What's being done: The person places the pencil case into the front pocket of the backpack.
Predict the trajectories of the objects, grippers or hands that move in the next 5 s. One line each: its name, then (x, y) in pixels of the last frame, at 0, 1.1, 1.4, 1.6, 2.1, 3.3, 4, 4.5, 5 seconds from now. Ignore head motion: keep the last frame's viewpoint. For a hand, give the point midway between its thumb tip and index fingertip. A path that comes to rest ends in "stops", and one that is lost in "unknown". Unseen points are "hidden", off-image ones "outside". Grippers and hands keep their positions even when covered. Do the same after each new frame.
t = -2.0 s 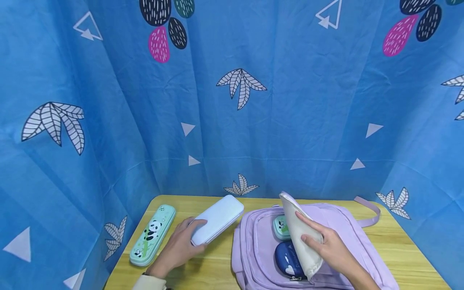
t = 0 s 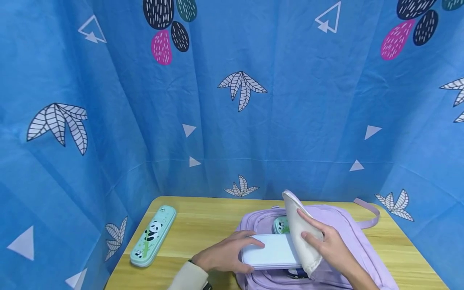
pale blue pencil case: (274, 251) (289, 247) (288, 249) (289, 250) (295, 254) (279, 252) stops
left hand: (261, 257) (271, 245) (266, 244) (266, 245) (278, 247) (275, 244) (225, 235) (191, 235) (163, 236)

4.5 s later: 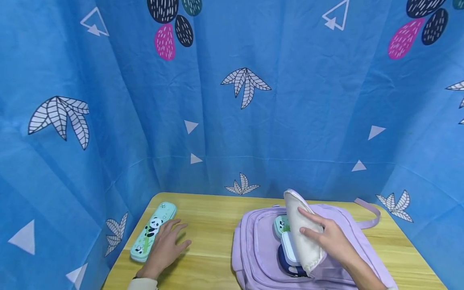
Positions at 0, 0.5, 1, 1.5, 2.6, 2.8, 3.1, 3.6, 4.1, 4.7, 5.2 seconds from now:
green panda pencil case: (153, 231) (155, 230) (156, 229) (160, 227) (225, 224) (234, 226) (246, 227) (252, 226) (261, 226) stops
lilac backpack: (314, 251) (314, 251) (314, 251) (315, 251) (310, 251) (307, 252) (304, 251) stops
left hand: (191, 232) (163, 233) (157, 237) (156, 235) (215, 228) (224, 229) (232, 229) (239, 228) (253, 226) (254, 222) (247, 222)
right hand: (299, 216) (299, 220) (300, 219) (300, 218) (292, 220) (287, 221) (283, 222) (284, 219) (281, 220) (282, 218) (281, 215)

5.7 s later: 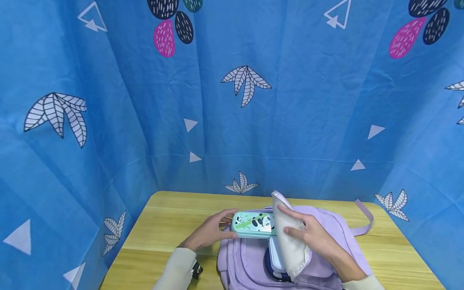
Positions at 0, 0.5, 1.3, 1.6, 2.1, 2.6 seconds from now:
left hand: (240, 221) (241, 223) (267, 224) (267, 224) (247, 214) (237, 203)
right hand: (281, 215) (278, 218) (276, 217) (275, 216) (274, 206) (262, 217)

